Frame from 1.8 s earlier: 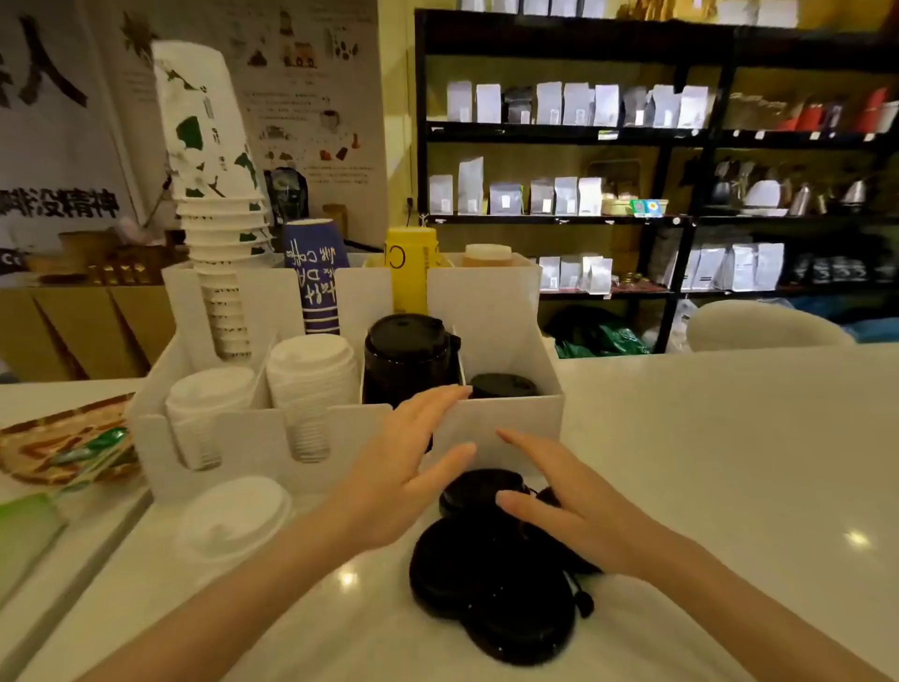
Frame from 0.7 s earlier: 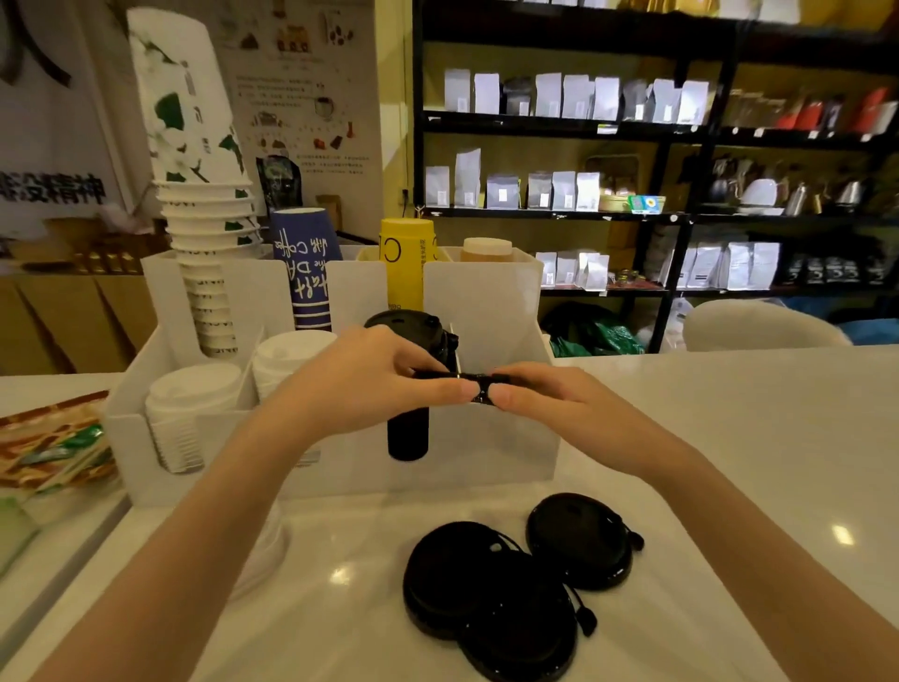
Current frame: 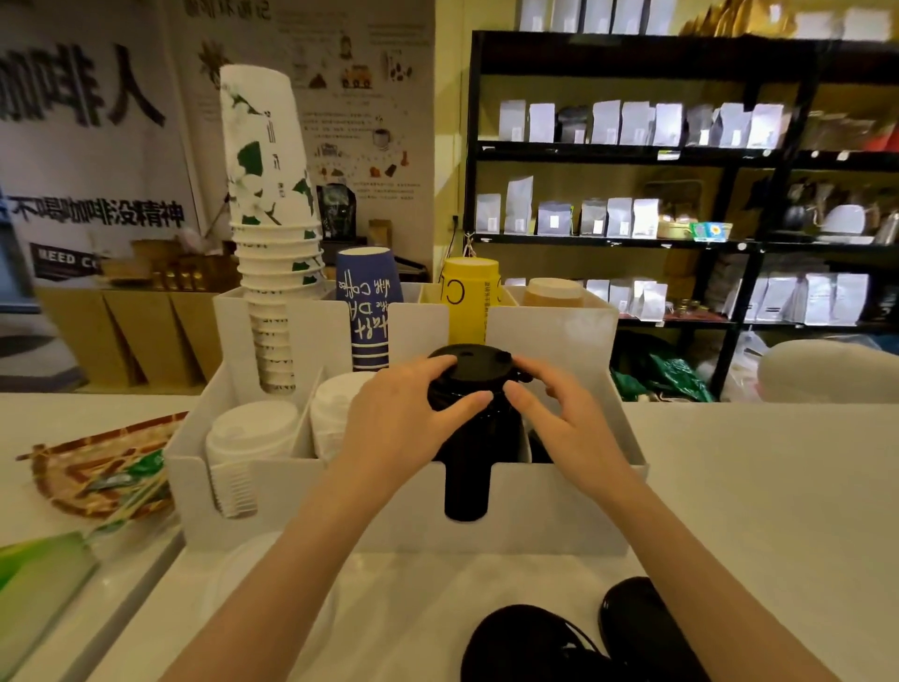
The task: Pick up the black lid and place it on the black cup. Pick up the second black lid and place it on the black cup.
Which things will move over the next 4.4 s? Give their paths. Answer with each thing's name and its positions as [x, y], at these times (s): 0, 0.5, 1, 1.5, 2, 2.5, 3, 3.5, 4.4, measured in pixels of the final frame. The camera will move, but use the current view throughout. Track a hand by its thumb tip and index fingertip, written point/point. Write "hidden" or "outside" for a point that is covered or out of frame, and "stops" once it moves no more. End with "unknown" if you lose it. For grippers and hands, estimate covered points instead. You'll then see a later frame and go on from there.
black plastic lid: [518, 648] [518, 648] [518, 648] [518, 648] [525, 658] [511, 588] [490, 394] [470, 358] [465, 372]
left hand: [494, 388]/[461, 337] [498, 400]/[457, 356] [491, 412]/[452, 363] [493, 448]/[454, 368] outside/[541, 619] outside/[529, 545] [508, 452]/[504, 368] [492, 391]/[467, 335] [481, 410]/[467, 353]
right hand: [508, 383]/[506, 350] [501, 392]/[491, 362] [516, 410]/[522, 357] outside/[541, 585] outside/[545, 607] [555, 681]/[553, 569] [534, 429]/[525, 358] [513, 374]/[509, 339] [504, 390]/[506, 350]

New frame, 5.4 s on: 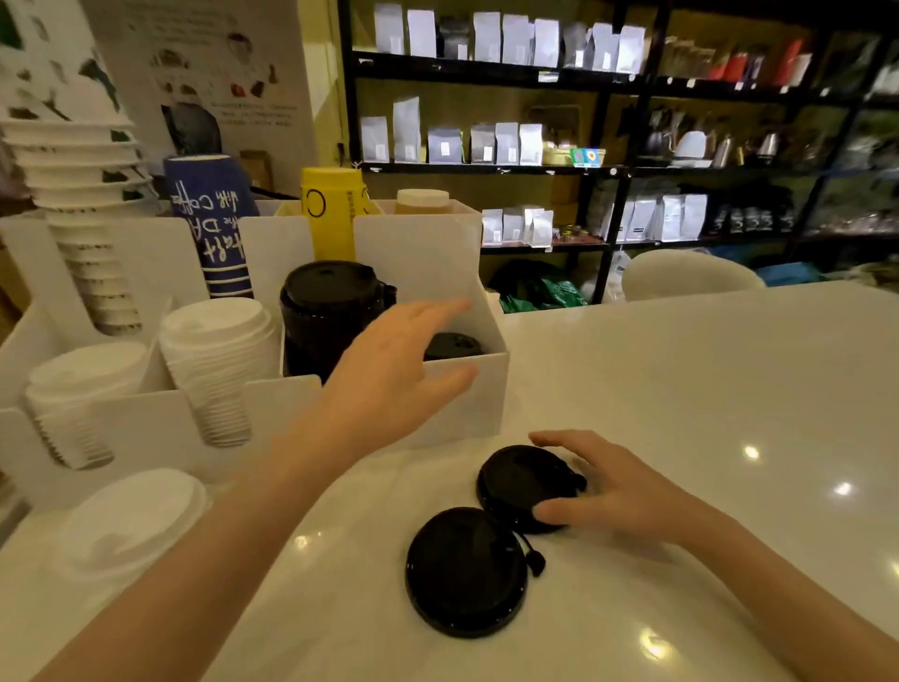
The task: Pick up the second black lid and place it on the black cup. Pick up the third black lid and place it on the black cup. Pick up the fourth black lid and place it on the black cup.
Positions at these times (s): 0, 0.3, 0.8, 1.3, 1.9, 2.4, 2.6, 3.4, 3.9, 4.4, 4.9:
black plastic lid: [525, 487] [532, 485] [528, 474] [502, 384] [339, 223] [323, 260] [321, 268] [324, 273] [327, 282] stops
black plastic lid: [466, 570] [466, 570] [466, 570] [466, 570] [466, 570] [466, 570] [466, 570] [466, 570] [466, 570] [466, 552] [460, 525]
left hand: [478, 355]/[470, 280] [549, 472]/[531, 396] [538, 502]/[525, 432] [515, 409]/[502, 341] [353, 253]/[327, 191] [338, 282]/[305, 229] [334, 288]/[305, 238] [329, 301]/[313, 250] [327, 308]/[295, 261] [491, 633]/[482, 490] [474, 620]/[476, 493]
right hand: [527, 508]/[521, 429] [541, 515]/[532, 433] [534, 507]/[528, 431] [524, 414]/[504, 347] [373, 258]/[387, 210] [356, 279]/[357, 237] [359, 285]/[361, 248] [366, 336]/[372, 265] [487, 624]/[460, 489] [492, 637]/[468, 517] [487, 602]/[473, 502]

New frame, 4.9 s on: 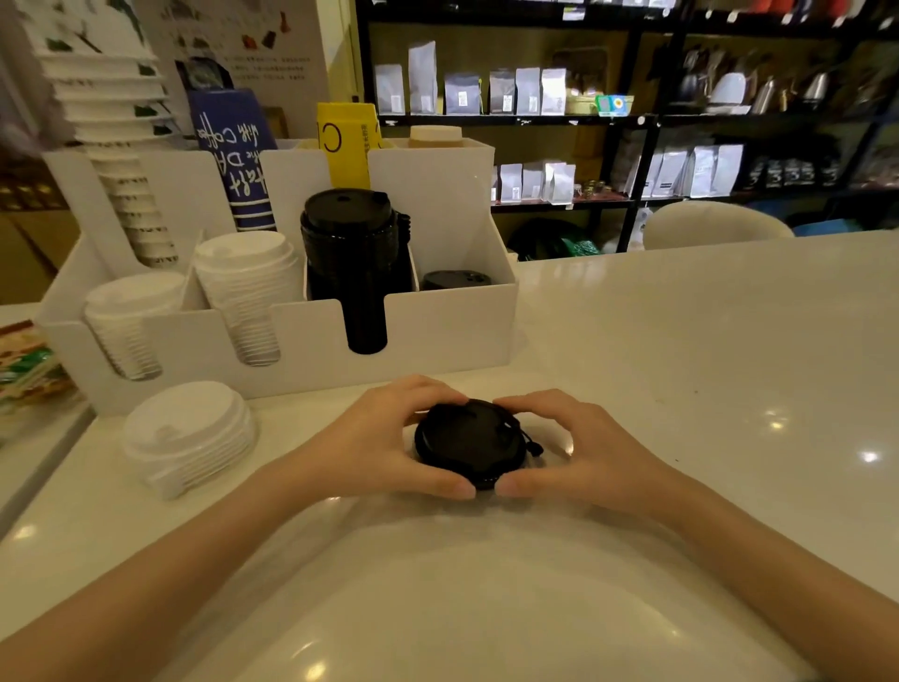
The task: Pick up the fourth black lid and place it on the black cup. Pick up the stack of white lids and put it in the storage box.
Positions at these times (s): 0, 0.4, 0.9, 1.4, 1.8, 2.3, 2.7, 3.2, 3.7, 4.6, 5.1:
black plastic lid: [471, 439] [433, 301] [358, 163] [354, 202] [350, 205] stops
stack of white lids: [190, 435] [190, 435] [190, 435] [190, 435] [190, 435] [190, 435] [190, 435] [190, 435] [178, 429] [92, 321] [109, 236]
left hand: [478, 495]/[483, 402] [433, 335]/[450, 259] [365, 189]/[331, 93] [362, 221]/[324, 157] [353, 221]/[322, 164] [365, 227]/[331, 180] [361, 232]/[328, 184] [223, 197]/[266, 205] [206, 445]/[175, 382] [110, 360]/[86, 276] [123, 270]/[74, 208]
right hand: [490, 487]/[480, 405] [462, 341]/[449, 258] [380, 180]/[393, 117] [383, 213]/[385, 172] [380, 218]/[378, 180] [378, 220]/[372, 184] [380, 214]/[380, 177] [239, 375]/[225, 318] [220, 469]/[194, 399] [134, 358]/[111, 272] [166, 247]/[127, 199]

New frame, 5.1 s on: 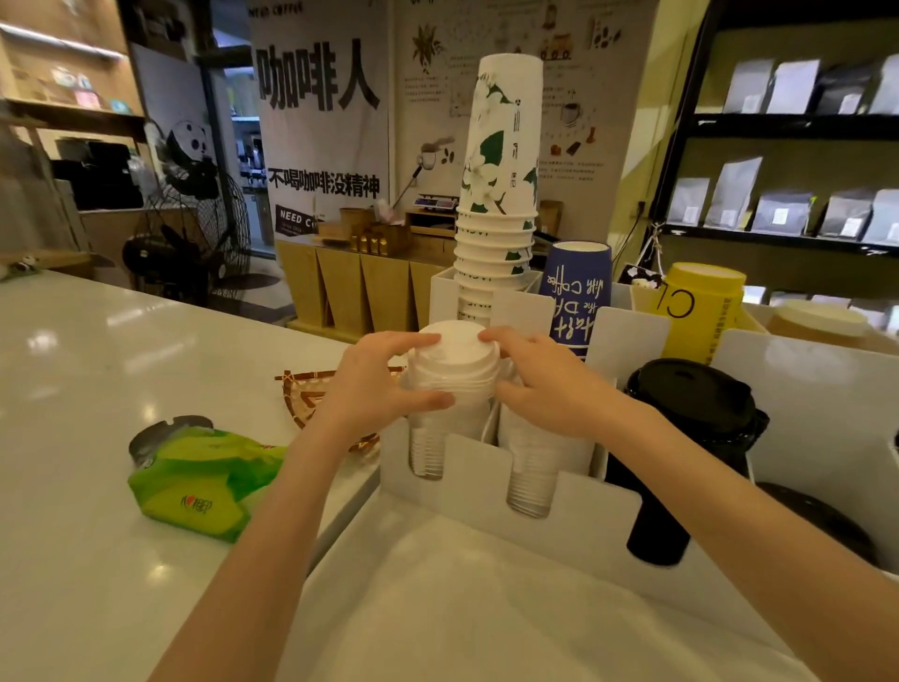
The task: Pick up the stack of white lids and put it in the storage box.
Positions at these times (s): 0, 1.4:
stack of white lids: [454, 359] [456, 389]
left hand: [455, 394]/[440, 330] [442, 368]/[435, 359]
right hand: [491, 379]/[475, 328] [489, 398]/[480, 342]

